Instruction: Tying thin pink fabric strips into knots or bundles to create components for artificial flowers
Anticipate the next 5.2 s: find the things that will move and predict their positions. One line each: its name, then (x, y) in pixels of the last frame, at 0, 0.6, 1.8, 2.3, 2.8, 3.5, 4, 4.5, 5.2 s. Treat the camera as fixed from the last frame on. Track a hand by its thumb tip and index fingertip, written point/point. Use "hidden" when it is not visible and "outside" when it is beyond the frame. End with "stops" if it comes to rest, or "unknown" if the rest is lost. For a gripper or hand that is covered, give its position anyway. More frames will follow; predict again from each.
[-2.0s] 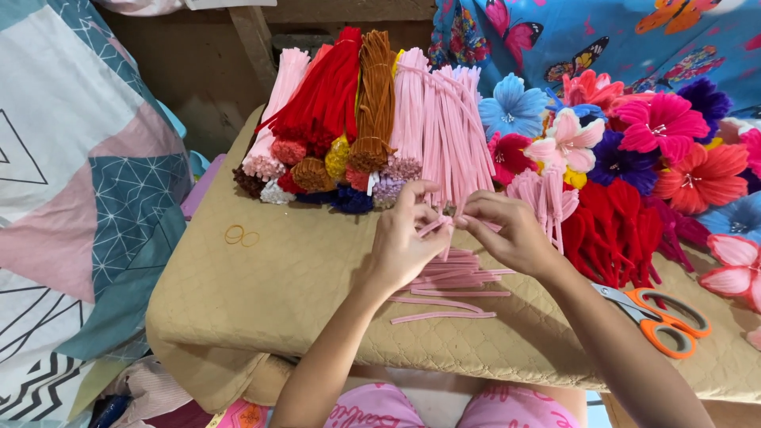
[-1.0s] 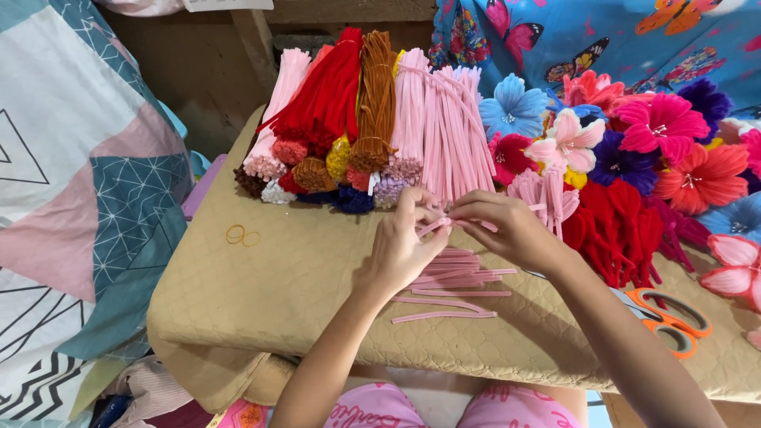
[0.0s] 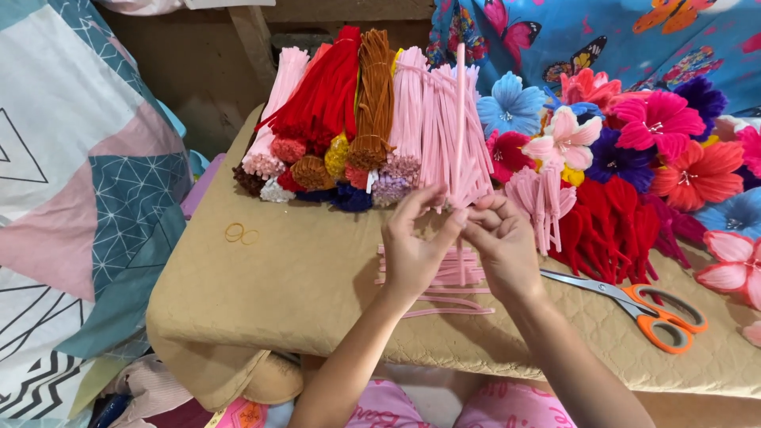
pink pipe-cleaner petal bundle: (458, 212) (404, 197) (417, 192) (446, 211) (440, 211) (436, 207) (458, 219) stops
short pink pipe cleaner: hidden hidden (467, 244) (457, 271) (449, 260) (462, 250) (527, 225) (468, 222) (464, 216)
left hand: (466, 217)/(446, 189) (401, 194)/(403, 191) (407, 184)/(413, 186) (442, 205)/(443, 204) (436, 204)/(440, 200) (430, 207)/(433, 197) (454, 216)/(460, 212) (463, 220)/(465, 212) (457, 219)/(457, 217)
right hand: (458, 222)/(478, 206) (433, 278)/(428, 272) (481, 261)/(476, 262) (448, 275)/(438, 257) (437, 262)/(433, 252) (463, 268)/(456, 261) (524, 220)/(528, 231) (474, 200)/(468, 194) (466, 201)/(468, 182)

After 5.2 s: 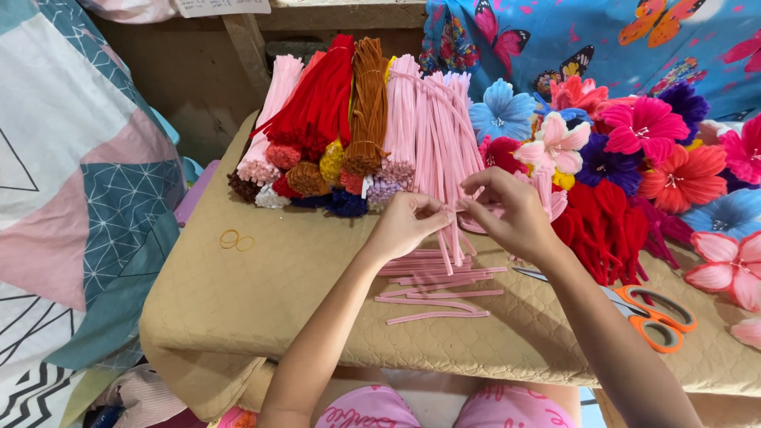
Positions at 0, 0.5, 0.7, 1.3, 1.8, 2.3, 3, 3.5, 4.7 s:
pink pipe-cleaner petal bundle: (451, 227) (448, 222) (449, 224) (454, 204) (448, 209) (463, 212) (451, 210) (456, 208) (465, 199)
left hand: (451, 222)/(451, 220) (449, 226)/(446, 227) (452, 225)/(451, 223) (457, 204)/(457, 201) (449, 210)/(450, 206) (457, 215)/(458, 213) (453, 211)/(451, 211) (457, 200)/(457, 201) (472, 194)/(474, 188)
right hand: (460, 204)/(461, 185) (458, 216)/(452, 217) (462, 217)/(457, 221) (461, 192)/(459, 199) (460, 199)/(453, 195) (469, 206)/(469, 210) (455, 216)/(451, 210) (469, 208)/(463, 204) (469, 200)/(470, 192)

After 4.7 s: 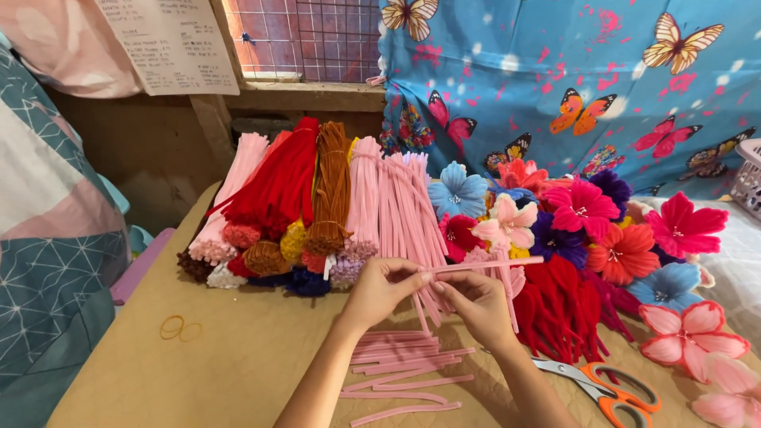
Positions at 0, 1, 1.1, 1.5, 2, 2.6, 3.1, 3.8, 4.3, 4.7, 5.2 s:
pink pipe-cleaner petal bundle: (428, 284) (426, 298) (425, 299) (425, 300) (394, 275) (402, 274) (417, 301) (427, 305) (431, 308) (423, 306) (426, 299)
short pink pipe cleaner: hidden hidden hidden hidden hidden (383, 354) (462, 289) (444, 294) (447, 295) (434, 307) (441, 310)
left hand: (434, 281)/(435, 274) (430, 288)/(434, 286) (429, 292)/(432, 289) (434, 302)/(435, 287) (399, 275)/(398, 267) (406, 265)/(401, 270) (428, 300)/(429, 289) (434, 308)/(436, 260) (439, 310)/(430, 253) (427, 307)/(403, 242) (431, 306)/(427, 240)
right hand: (432, 284)/(432, 275) (440, 290)/(435, 286) (441, 290)/(434, 289) (443, 290)/(438, 286) (511, 256)/(508, 247) (407, 343)/(405, 339) (458, 297)/(452, 298) (447, 300)/(441, 291) (446, 305)/(443, 298) (439, 294)/(432, 287) (440, 295)/(439, 298)

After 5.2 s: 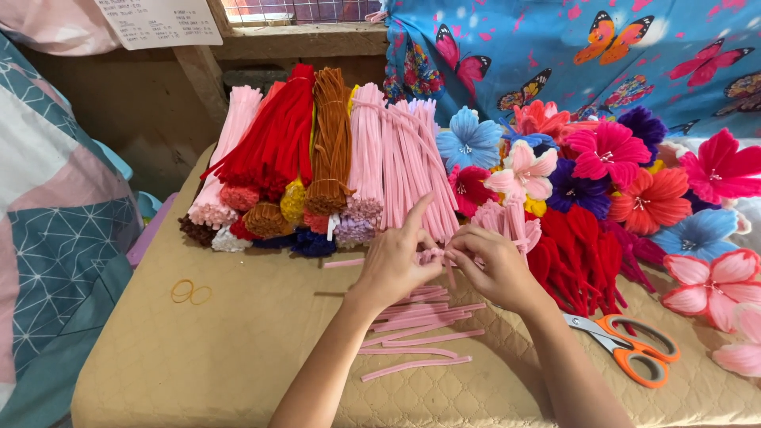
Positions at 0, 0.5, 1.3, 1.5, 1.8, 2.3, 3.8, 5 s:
pink pipe-cleaner petal bundle: (434, 257) (431, 264) (428, 261) (430, 257) (438, 260) (445, 249) (451, 268) (450, 269)
left hand: (439, 264)/(434, 193) (438, 263)/(425, 200) (436, 262)/(414, 195) (437, 265)/(429, 191) (446, 268)/(449, 204) (453, 244)/(435, 204) (466, 282)/(454, 302) (474, 285)/(471, 298)
right hand: (448, 252)/(447, 255) (451, 257)/(444, 247) (451, 249)/(443, 245) (449, 252)/(446, 250) (458, 255)/(455, 255) (465, 247)/(461, 250) (469, 263)/(461, 254) (466, 270)/(459, 257)

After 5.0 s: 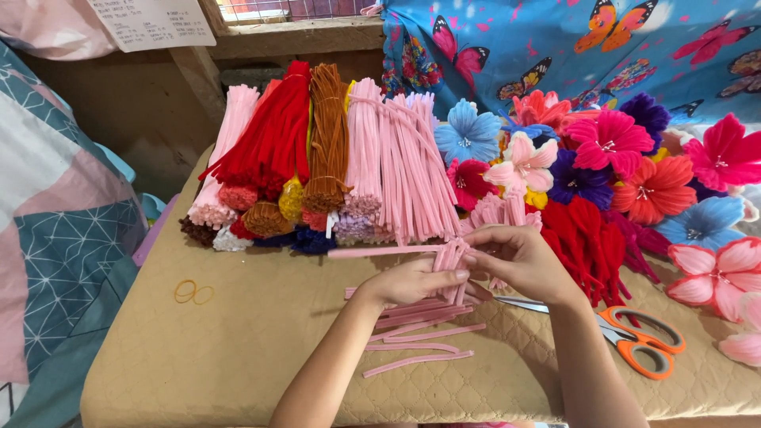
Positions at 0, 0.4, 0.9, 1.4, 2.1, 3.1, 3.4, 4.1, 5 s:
pink pipe-cleaner petal bundle: (451, 265) (456, 273) (459, 283) (455, 275) (454, 275) (455, 272) (452, 285) (436, 262) (441, 287)
left hand: (475, 280)/(472, 294) (473, 289)/(496, 302) (478, 302)/(504, 322) (474, 287)/(498, 301) (474, 284)/(498, 293) (444, 281)/(448, 298) (471, 304)/(474, 315) (457, 282)/(466, 279) (460, 315)/(477, 339)
right hand: (466, 265)/(460, 252) (477, 257)/(462, 237) (473, 268)/(455, 261) (466, 258)/(460, 259) (448, 269)/(445, 268) (444, 262)/(447, 261) (441, 285)/(444, 285) (474, 250)/(463, 240) (468, 292)/(449, 283)

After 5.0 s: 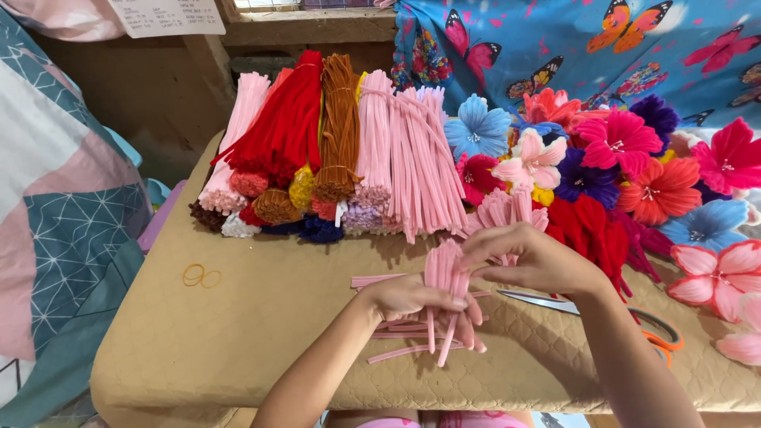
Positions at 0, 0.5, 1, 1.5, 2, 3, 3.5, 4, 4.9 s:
pink pipe-cleaner petal bundle: (446, 276) (436, 244) (405, 231) (402, 234) (401, 236) (411, 243) (428, 291) (433, 313) (440, 329)
left hand: (463, 303)/(479, 327) (469, 247)/(495, 255) (424, 224)/(449, 202) (425, 225)/(442, 199) (423, 224)/(443, 197) (437, 240)/(463, 209) (438, 293)/(428, 297) (452, 304)/(448, 311) (453, 325)/(437, 336)
right hand: (473, 281)/(454, 271) (485, 230)/(481, 217) (437, 243)/(431, 231) (425, 261)/(430, 228) (428, 254)/(432, 233) (444, 256)/(442, 255) (462, 281)/(460, 284) (465, 298)/(466, 302) (485, 289)/(483, 293)

